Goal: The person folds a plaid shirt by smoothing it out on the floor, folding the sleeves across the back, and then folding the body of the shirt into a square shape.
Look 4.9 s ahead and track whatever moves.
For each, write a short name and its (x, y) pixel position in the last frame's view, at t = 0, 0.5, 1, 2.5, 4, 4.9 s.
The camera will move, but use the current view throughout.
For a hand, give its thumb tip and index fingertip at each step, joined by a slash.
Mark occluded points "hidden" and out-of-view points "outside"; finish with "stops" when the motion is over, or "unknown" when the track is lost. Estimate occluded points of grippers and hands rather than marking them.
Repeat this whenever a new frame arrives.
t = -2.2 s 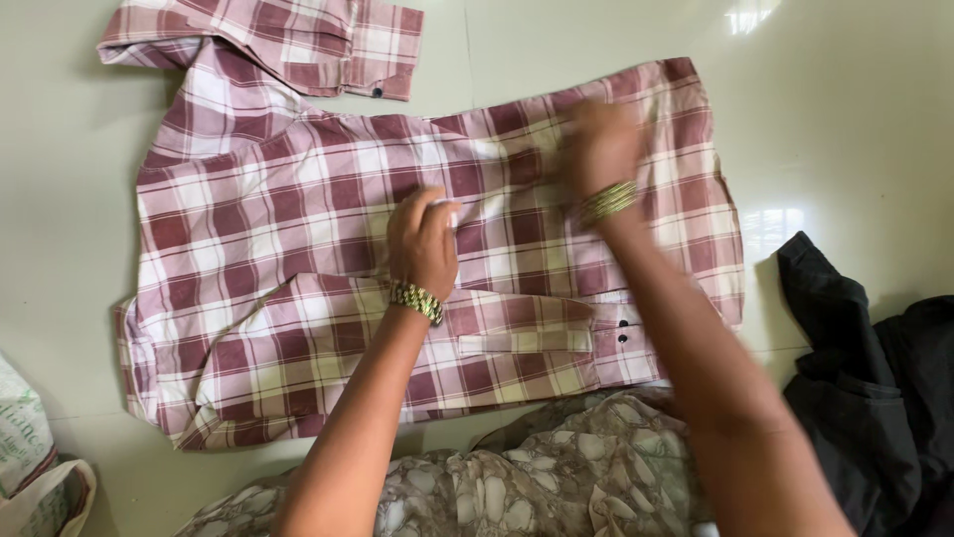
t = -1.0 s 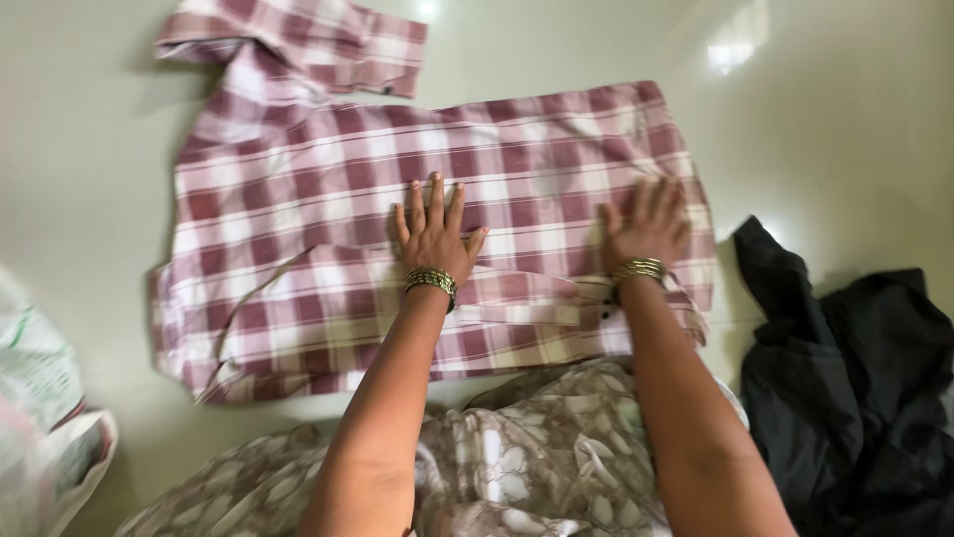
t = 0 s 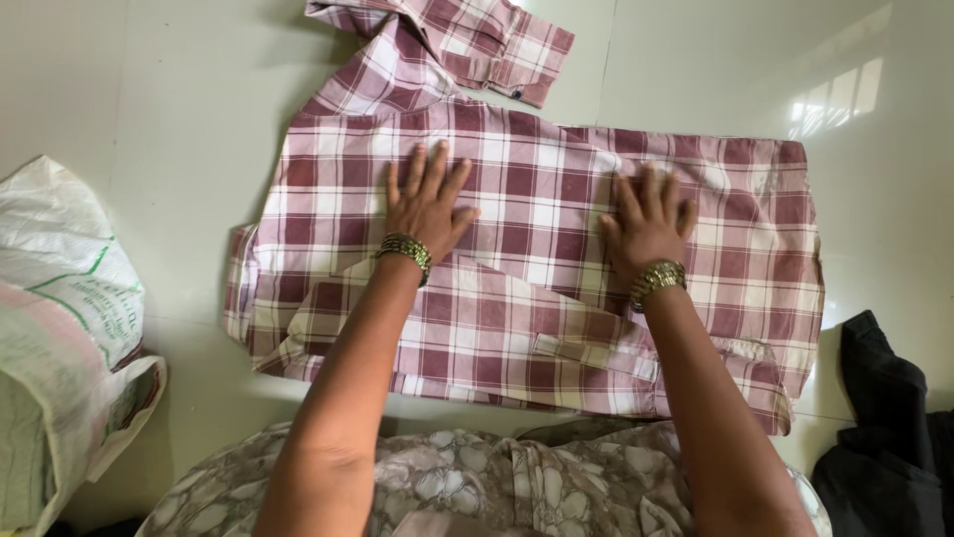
pink and white plaid shirt: (529, 261) (516, 230) (519, 262) (517, 284) (533, 287) (519, 287)
left hand: (469, 201)/(453, 157) (384, 59)/(307, 24) (341, 124)/(338, 120) (525, 249)/(488, 201) (566, 240)/(537, 188) (435, 199)/(439, 185)
right hand: (608, 212)/(635, 170) (771, 120)/(778, 90) (765, 162)/(763, 163) (680, 242)/(726, 214) (734, 228)/(796, 217) (614, 258)/(644, 221)

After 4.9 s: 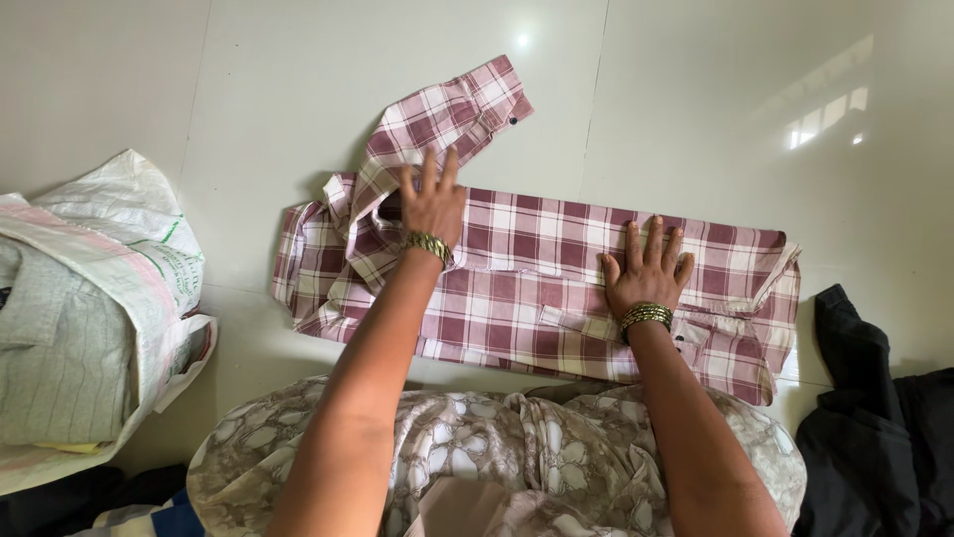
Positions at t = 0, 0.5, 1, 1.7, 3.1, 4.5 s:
left hand: (448, 200)/(452, 189) (255, 263)/(247, 262) (428, 234)/(437, 230) (328, 200)/(320, 200) (321, 186)/(316, 182) (268, 178)/(267, 173)
right hand: (607, 254)/(634, 222) (610, 255)/(637, 224) (583, 251)/(581, 253) (448, 249)/(456, 212) (457, 251)/(458, 216) (456, 248)/(459, 212)

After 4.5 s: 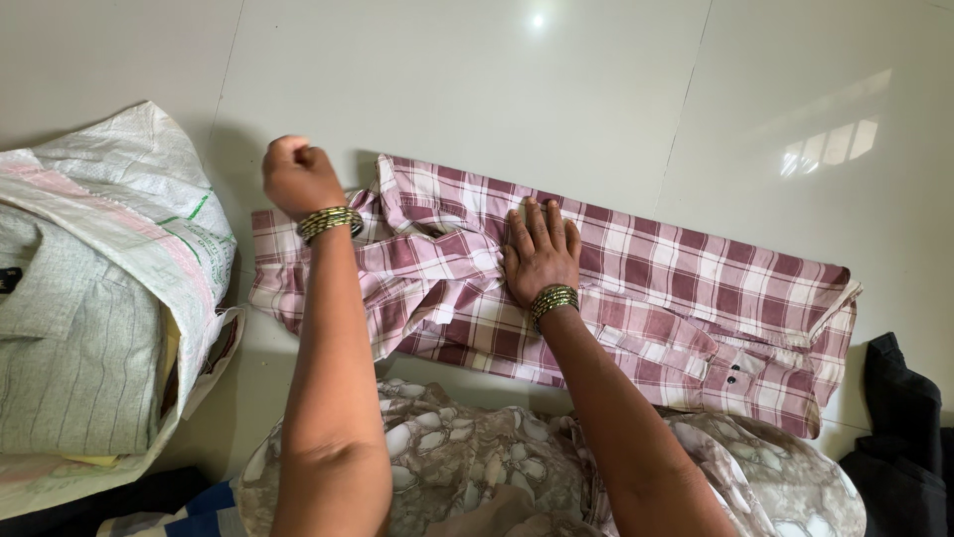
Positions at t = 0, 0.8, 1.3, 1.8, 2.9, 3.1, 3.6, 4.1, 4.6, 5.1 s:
pink and white plaid shirt: (574, 294) (539, 289) (556, 293) (547, 293) (603, 299) (603, 298) (636, 328) (626, 333) (657, 378) (679, 395)
left hand: (315, 151)/(315, 145) (437, 185)/(408, 146) (551, 254)/(539, 212) (627, 268)/(641, 233) (383, 264)/(346, 247) (363, 265)/(347, 259) (435, 263)/(436, 258) (597, 438)/(612, 406) (614, 447)/(613, 398) (536, 363)/(508, 289)
right hand: (508, 246)/(514, 209) (532, 237)/(560, 198) (575, 272)/(591, 238) (646, 270)/(657, 236) (570, 368)/(595, 313) (569, 367)/(595, 310) (598, 332)/(583, 305) (694, 415)/(693, 400) outside outside

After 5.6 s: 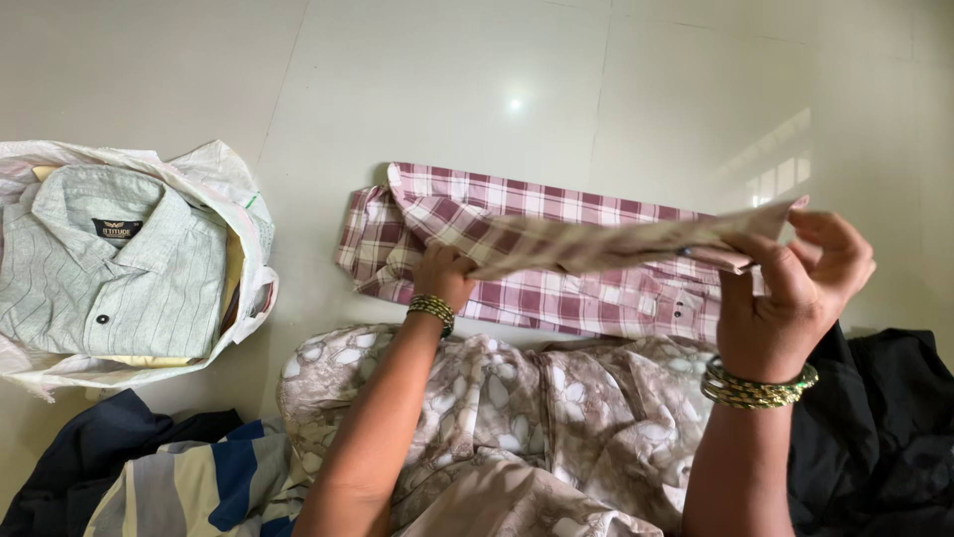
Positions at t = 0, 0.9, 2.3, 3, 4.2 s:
left hand: (474, 278)/(472, 266) (481, 204)/(478, 211) (439, 202)/(440, 206) (482, 172)/(474, 170) (464, 196)/(452, 203)
right hand: (701, 241)/(731, 229) (778, 242)/(782, 243) (734, 225)/(732, 220) (694, 239)/(698, 229) (707, 252)/(710, 243)

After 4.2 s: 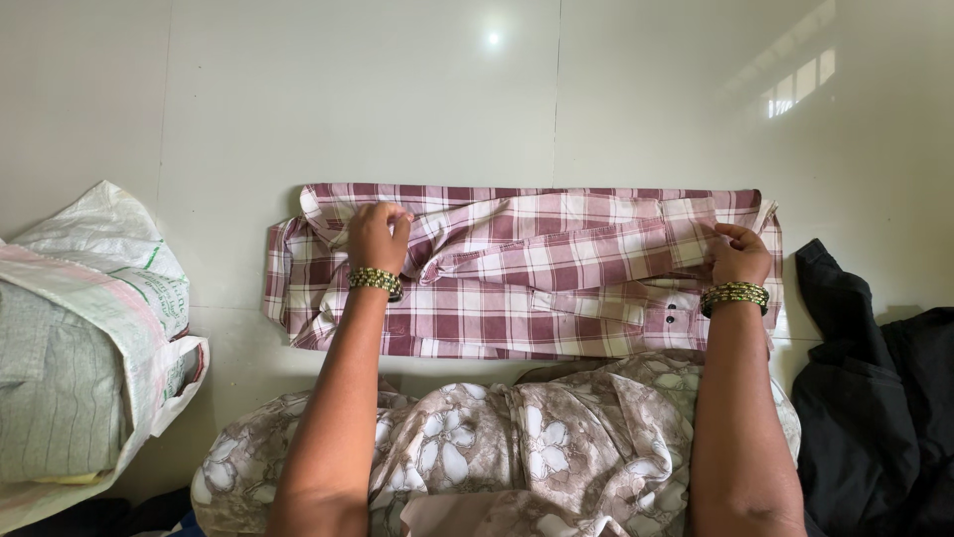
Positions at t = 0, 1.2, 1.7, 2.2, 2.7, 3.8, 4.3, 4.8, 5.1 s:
left hand: (415, 215)/(402, 224) (458, 234)/(433, 201) (452, 225)/(437, 194) (491, 226)/(482, 188) (415, 226)/(384, 195) (492, 259)/(482, 222) (481, 225)/(458, 186) (411, 219)/(373, 194) (481, 260)/(453, 216)
right hand: (712, 240)/(716, 229) (527, 235)/(546, 201) (541, 218)/(569, 186) (500, 217)/(512, 184) (604, 207)/(638, 181) (501, 250)/(510, 213) (499, 220)/(510, 186) (623, 209)/(661, 184) (616, 233)/(647, 204)

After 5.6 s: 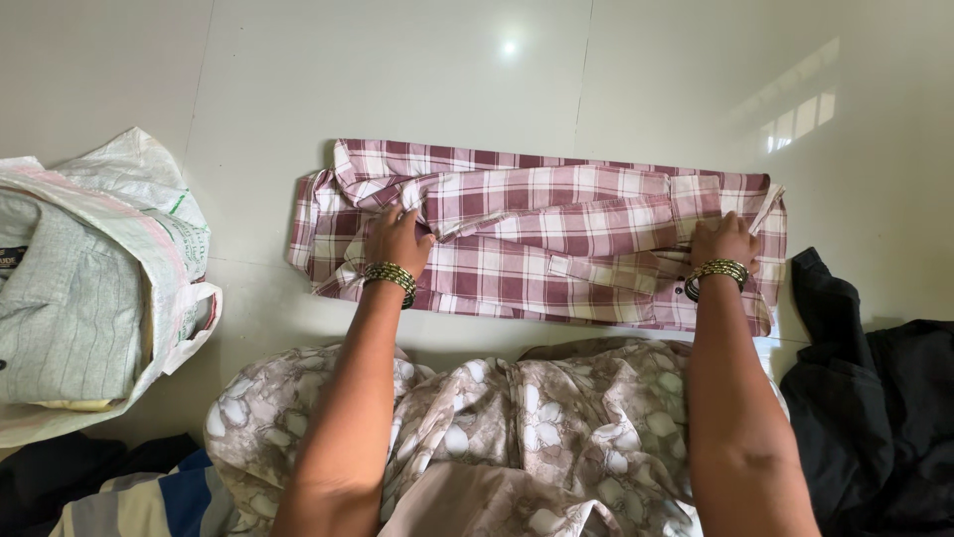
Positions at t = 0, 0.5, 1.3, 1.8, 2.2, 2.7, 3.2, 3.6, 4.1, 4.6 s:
pink and white plaid shirt: (537, 239) (535, 237) (548, 258) (548, 273) (541, 265) (541, 240) (534, 231) (535, 237) (542, 234) (546, 236)
left hand: (431, 238)/(413, 211) (450, 243)/(447, 232) (403, 231)/(443, 236) (411, 235)/(399, 229) (462, 222)/(461, 197) (442, 171)/(438, 172) (436, 178)/(432, 183) (431, 147)/(420, 138) (481, 226)/(489, 222) (463, 241)/(457, 237)
right hand: (700, 225)/(732, 212) (694, 212)/(720, 211) (872, 451)/(861, 447) (876, 394)/(842, 390) (868, 432)/(841, 433) (793, 232)/(799, 221) (794, 209)/(795, 199) (766, 208)/(776, 190) (718, 224)/(745, 203) (726, 235)/(731, 214)

